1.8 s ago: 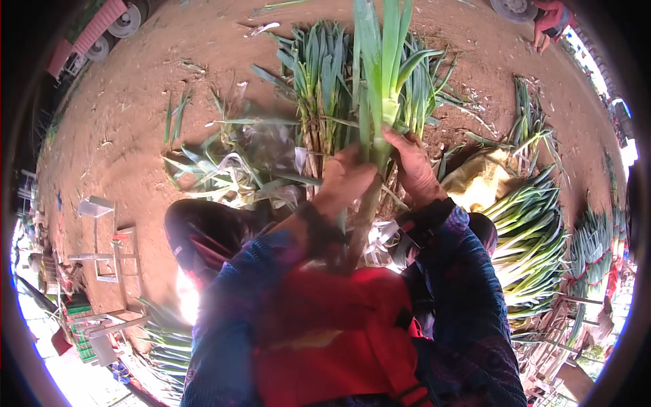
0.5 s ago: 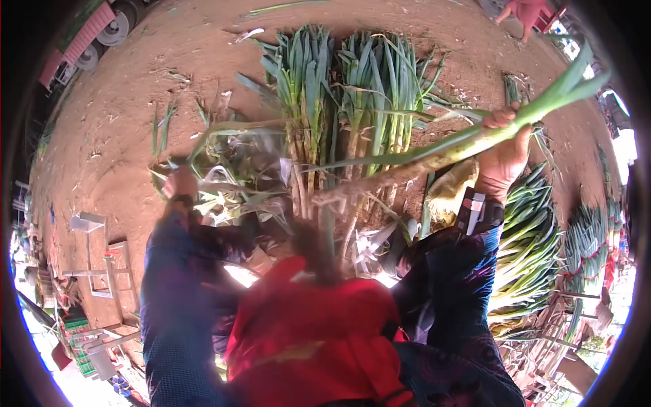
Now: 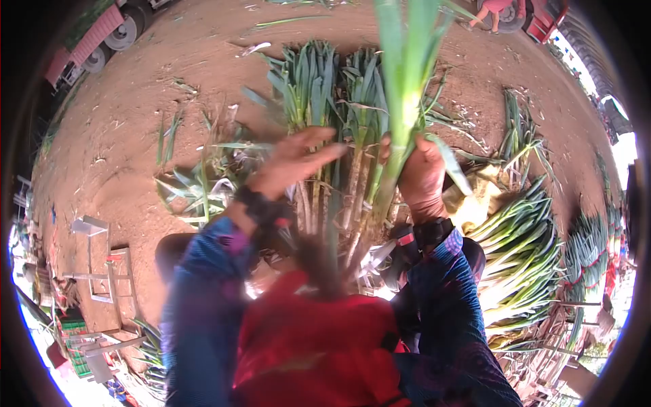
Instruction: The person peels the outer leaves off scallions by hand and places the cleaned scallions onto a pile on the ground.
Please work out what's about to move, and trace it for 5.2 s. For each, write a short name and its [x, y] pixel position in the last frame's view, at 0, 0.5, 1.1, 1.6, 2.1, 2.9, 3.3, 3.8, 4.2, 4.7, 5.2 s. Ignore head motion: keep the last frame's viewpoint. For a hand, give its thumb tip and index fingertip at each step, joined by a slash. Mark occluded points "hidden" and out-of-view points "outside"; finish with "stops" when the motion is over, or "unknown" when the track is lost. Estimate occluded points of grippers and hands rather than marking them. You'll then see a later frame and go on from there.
large scallion with branching green leaves: [398, 155] [344, 164] [339, 181] [321, 183] [248, 162] [182, 172] [183, 177] [201, 147] [219, 149] [227, 157] [236, 166]
green outer leaf with pale sheath: hidden [358, 158] [353, 166] [340, 185] [345, 210] [400, 262] [304, 187] hidden hidden hidden hidden
left hand: [340, 155]/[330, 135] [343, 139]/[339, 133] [347, 152]/[341, 152] [332, 160]/[326, 158] [234, 126]/[237, 136] [155, 150]/[158, 151] [153, 149]/[156, 155] [180, 129]/[191, 123] [193, 127]/[200, 119] [201, 130]/[203, 125] [214, 136]/[217, 131]
right hand: [423, 134]/[395, 123] [356, 181]/[349, 165] [349, 188]/[348, 171] [330, 213]/[327, 191] [347, 220]/[344, 207] [417, 276]/[421, 268] [311, 178]/[315, 164] [268, 222]/[270, 218] [279, 209]/[282, 208] [286, 216]/[294, 205] [290, 227]/[292, 218]

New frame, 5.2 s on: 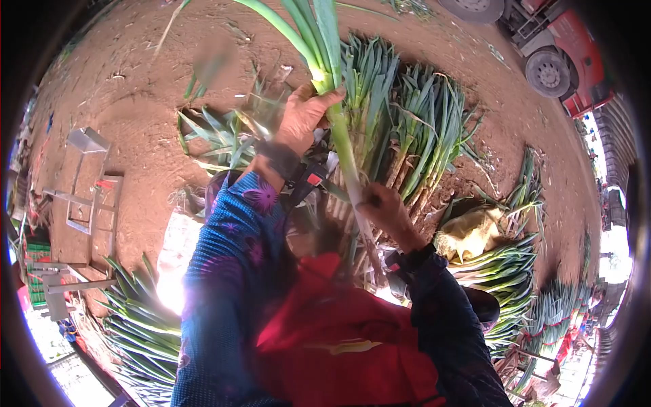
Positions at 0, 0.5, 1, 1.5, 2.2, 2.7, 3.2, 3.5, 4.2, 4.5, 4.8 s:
large scallion with branching green leaves: [340, 130] [331, 120] [313, 117] [336, 131] [344, 150] [346, 150] [322, 127] [306, 122] [286, 113] [288, 113] [309, 96]
left hand: [343, 91]/[338, 87] [324, 86]/[319, 83] [299, 76]/[292, 75] [341, 100]/[333, 97] [353, 112]/[345, 101] [353, 110]/[344, 102] [308, 81]/[303, 79] [292, 74]/[280, 72] [268, 69]/[256, 70] [272, 67]/[258, 71] [278, 56]/[292, 63]
right hand: [364, 209]/[367, 201] [380, 208]/[383, 209] [401, 236]/[402, 230] [372, 169]/[374, 156] [352, 154]/[357, 148] [365, 164]/[368, 160] [415, 231]/[416, 228] [412, 257]/[415, 250] [387, 202]/[384, 188] [383, 194]/[376, 192] [389, 194]/[377, 199]

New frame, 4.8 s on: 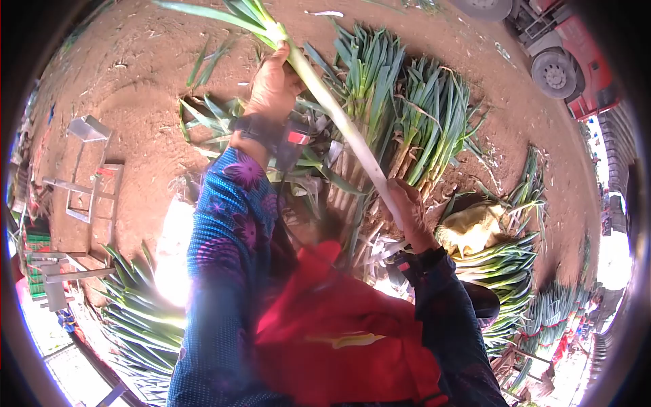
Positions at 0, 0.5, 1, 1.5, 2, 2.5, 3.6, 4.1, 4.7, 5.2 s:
large scallion with branching green leaves: [312, 81] [317, 93] [318, 97] [326, 100] [336, 103] [345, 103] [359, 123] [325, 115] [299, 96] [303, 98]
translucent strip of scallion skin: hidden hidden hidden hidden [352, 168] [353, 167] hidden [370, 230] [361, 168] hidden
left hand: [282, 41]/[296, 49] [290, 47]/[311, 53] [292, 44]/[312, 55] [308, 50]/[331, 61] [320, 46]/[356, 57] [335, 50]/[369, 67] [370, 68]/[408, 95] [313, 37]/[366, 60] [284, 42]/[303, 56] [294, 50]/[295, 56]
right hand: [392, 183]/[379, 188] [363, 175]/[361, 166] [356, 179]/[354, 173] [354, 179]/[350, 171] [363, 194]/[356, 189] [376, 156]/[371, 155] [352, 182]/[342, 182] [402, 201]/[400, 200] [381, 151]/[382, 134] [347, 185]/[354, 176]

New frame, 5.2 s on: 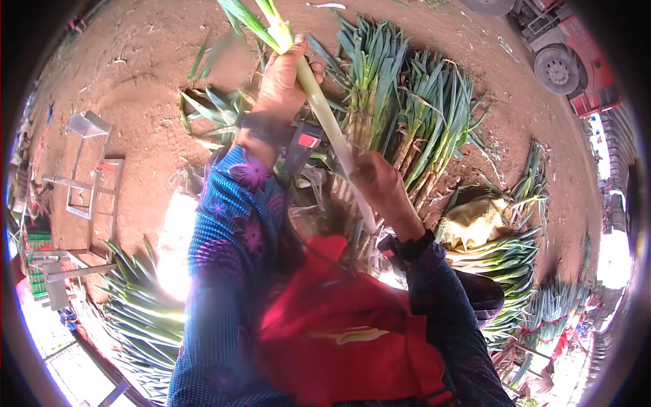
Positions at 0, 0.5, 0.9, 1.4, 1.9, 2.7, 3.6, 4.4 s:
large scallion with branching green leaves: [310, 86] [309, 97] [310, 97] [312, 99] [306, 98] [319, 96] [260, 28] [179, 347]
left hand: [301, 38]/[301, 44] [297, 41]/[291, 48] [302, 41]/[296, 49] [306, 47]/[292, 51] [287, 43]/[289, 52] [307, 48]/[309, 60] outside [159, 334]/[162, 337]
right hand: [354, 176]/[361, 166] [347, 184]/[353, 178] [352, 173]/[356, 168] [354, 163]/[358, 163] [410, 177]/[400, 175] [389, 198]/[378, 188] [400, 186]/[376, 178] [404, 237]/[404, 241]

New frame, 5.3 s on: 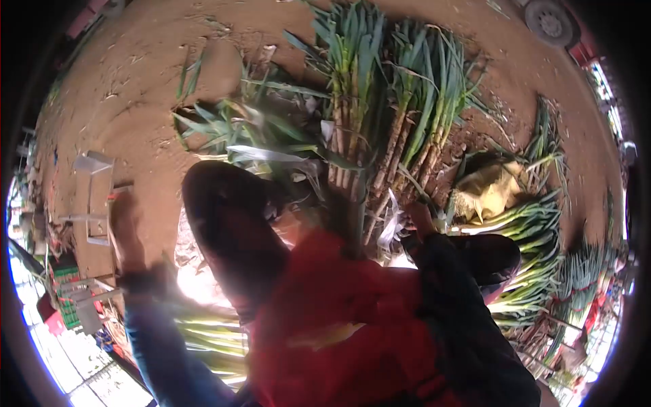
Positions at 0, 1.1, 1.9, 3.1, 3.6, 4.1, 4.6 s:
scallion with brown-stained stalk: [400, 117] [396, 99] hidden [357, 87] [350, 103] [370, 127] [361, 132]
left hand: [130, 222]/[130, 213] [313, 49]/[315, 46] [434, 167]/[430, 186] [349, 79]/[350, 72] [342, 85]/[337, 76] [283, 49]/[285, 38] [339, 98]/[347, 108]
right hand: [406, 207]/[403, 208] [389, 126]/[377, 129] [452, 259]/[439, 248] [398, 233]/[392, 210] [392, 219]/[397, 192] [394, 221]/[395, 197] [428, 251]/[416, 238]

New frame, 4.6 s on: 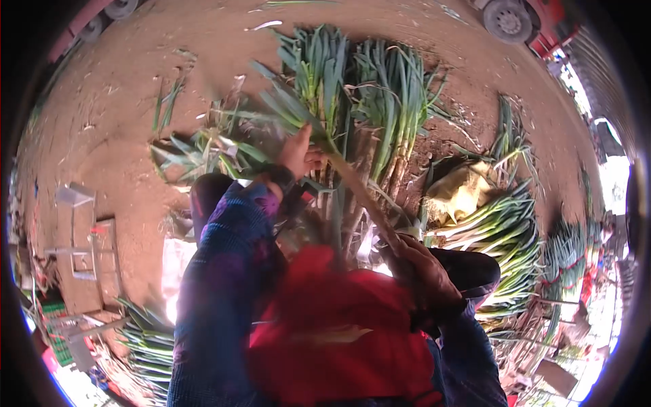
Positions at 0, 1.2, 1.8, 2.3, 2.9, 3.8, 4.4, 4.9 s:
scallion with brown-stained stalk: [331, 153] [332, 128] [336, 141] [328, 124] [323, 127] [313, 118] [187, 107] [183, 104]
long narrow dark green leaf: hidden hidden hidden hidden hidden [392, 162] [411, 165] [328, 104]
left hand: [308, 123]/[316, 132] [336, 134]/[332, 124] [340, 138]/[337, 128] [325, 115]/[334, 104] [327, 124]/[328, 119] [306, 104]/[314, 92] [147, 96]/[155, 81] [169, 91]/[179, 88]
right hand: [402, 249]/[390, 240] [341, 150]/[336, 139] [344, 152]/[341, 140] [340, 154]/[325, 148] [345, 143]/[338, 142] [395, 192]/[390, 199] [402, 248]/[402, 247] [335, 111]/[335, 105]

